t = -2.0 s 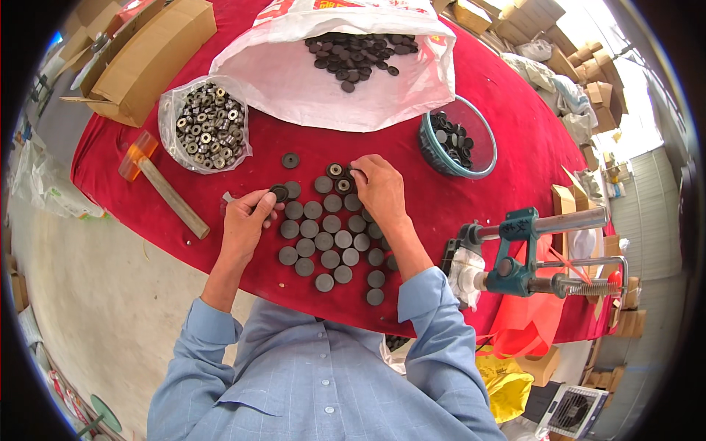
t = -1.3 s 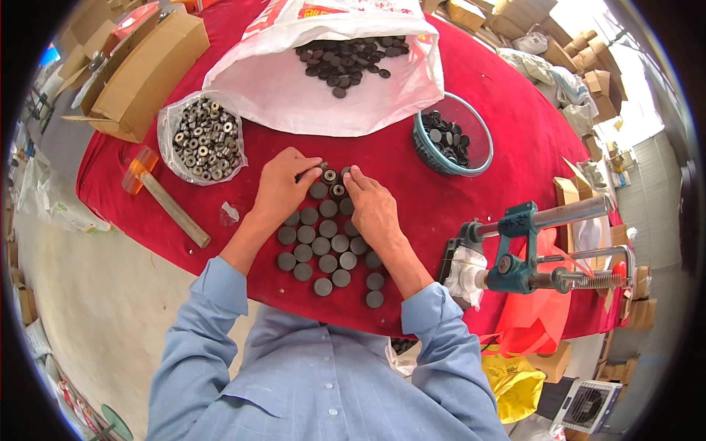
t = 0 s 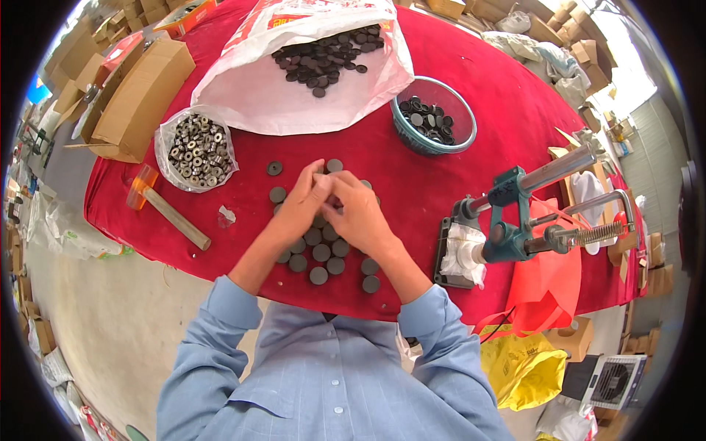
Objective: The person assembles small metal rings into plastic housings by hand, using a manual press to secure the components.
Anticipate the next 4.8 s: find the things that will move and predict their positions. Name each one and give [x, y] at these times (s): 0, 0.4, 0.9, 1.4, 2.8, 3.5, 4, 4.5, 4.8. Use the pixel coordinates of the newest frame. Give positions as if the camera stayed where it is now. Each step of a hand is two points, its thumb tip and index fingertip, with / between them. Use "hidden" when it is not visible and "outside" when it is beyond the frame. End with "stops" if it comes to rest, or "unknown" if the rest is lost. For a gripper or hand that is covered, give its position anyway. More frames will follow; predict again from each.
black round plastic cap: [330, 193] [326, 182] [325, 182] [322, 180] hidden hidden hidden hidden hidden
black disc with center hole: [275, 169] [275, 169] [276, 170] [274, 163] [271, 152] stops
bunch of black round plastic housings: [325, 239] [325, 239] [325, 239] [325, 239] [322, 237] [329, 224] [324, 214] stops
left hand: [325, 177]/[321, 162] [292, 176]/[295, 170] [283, 178]/[277, 161] [282, 169]/[275, 152] [303, 205]/[316, 178] [328, 287]/[302, 224] [301, 251]/[278, 197] [291, 215]/[278, 177] [293, 216]/[282, 179]
right hand: [326, 202]/[323, 181] [331, 193]/[331, 181] [331, 186]/[329, 183] [331, 186]/[327, 181] [326, 202]/[324, 188] [344, 290]/[385, 232] [361, 239]/[396, 196] [385, 227]/[377, 199] [369, 234]/[355, 215]

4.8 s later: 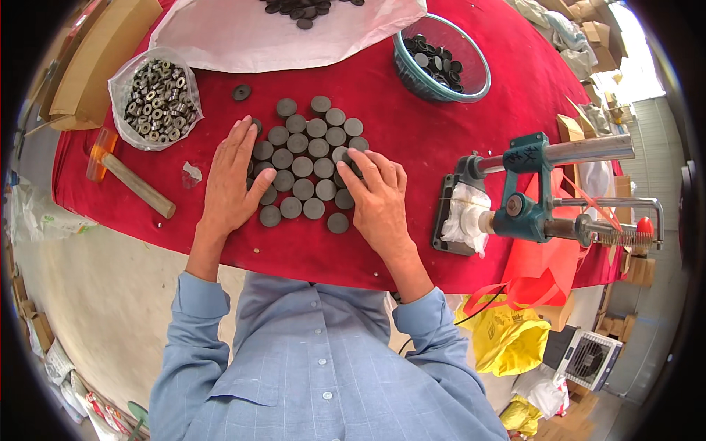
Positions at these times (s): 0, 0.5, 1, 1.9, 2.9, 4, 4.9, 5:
right hand: [359, 188]/[344, 165] [354, 186]/[339, 160] [338, 195]/[332, 175] [284, 316]/[290, 310] [270, 328]/[269, 326] [287, 318]/[286, 313] [282, 320]/[284, 316] [281, 319]/[283, 315]

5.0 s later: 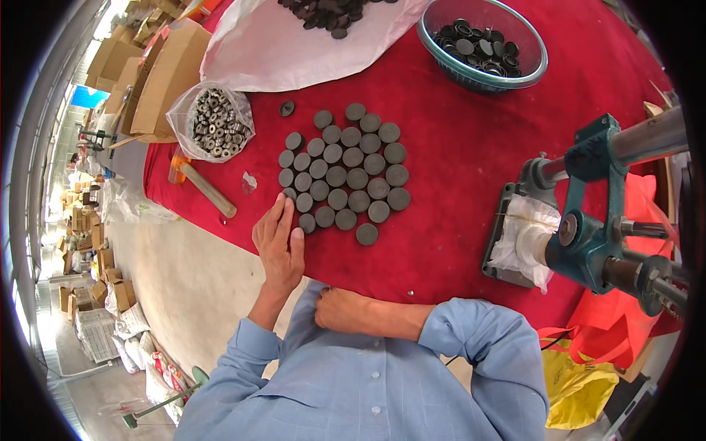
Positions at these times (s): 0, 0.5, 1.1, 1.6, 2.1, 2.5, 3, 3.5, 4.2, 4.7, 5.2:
left hand: [297, 231]/[288, 201] [327, 151]/[321, 119] [354, 185]/[343, 140] [378, 185]/[373, 147] [356, 195]/[352, 156] [383, 204]/[378, 167] [359, 201]/[356, 167] [339, 206]/[335, 179] [342, 189]/[336, 158] [341, 185]/[337, 159] [358, 201]/[353, 168]

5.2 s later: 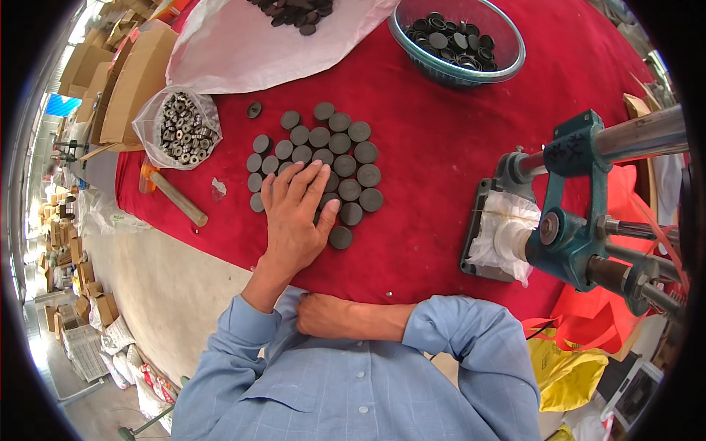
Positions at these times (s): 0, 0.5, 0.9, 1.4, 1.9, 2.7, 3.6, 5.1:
left hand: [331, 202]/[326, 169] [329, 198]/[330, 170] [271, 209]/[261, 182] [279, 209]/[277, 186] [273, 165]/[257, 131] [302, 239]/[260, 186] [317, 239]/[273, 190] [290, 183]/[281, 157]

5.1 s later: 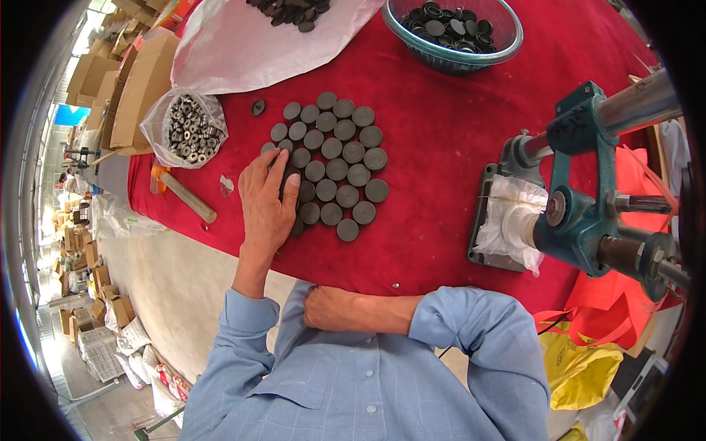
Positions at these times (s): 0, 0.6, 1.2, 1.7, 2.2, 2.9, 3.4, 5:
left hand: [294, 177]/[284, 152] [292, 170]/[292, 151] [275, 191]/[265, 161] [297, 238]/[285, 210] [294, 242]/[292, 210] [297, 256]/[300, 225] [286, 222]/[281, 193] [348, 234]/[349, 191]

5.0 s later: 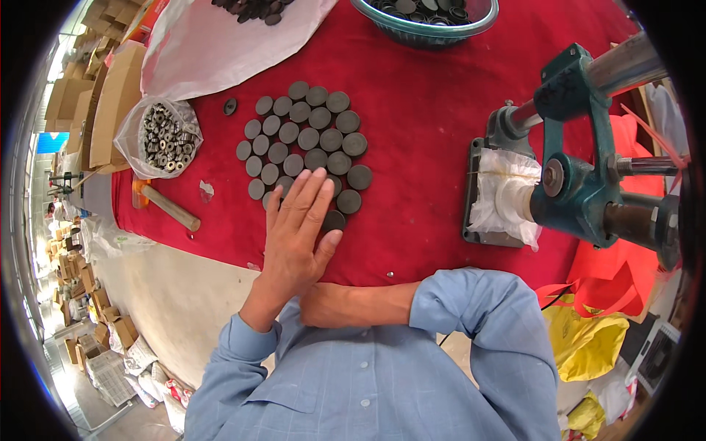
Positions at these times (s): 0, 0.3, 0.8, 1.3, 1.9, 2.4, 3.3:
bunch of black round plastic housings: [303, 158] [300, 154] [300, 154] [291, 148] [304, 147] [303, 150] [291, 153]
left hand: [333, 227]/[329, 183] [340, 231]/[341, 191] [353, 229]/[345, 184] [351, 217]/[341, 174] [375, 202]/[363, 163] [375, 206]/[366, 166] [369, 212]/[354, 172]
right hand: [316, 318]/[319, 315] [320, 314]/[319, 310] [404, 159]/[383, 141] [391, 174]/[359, 143] [410, 162]/[387, 137] [399, 181]/[383, 160] [383, 210]/[382, 144]

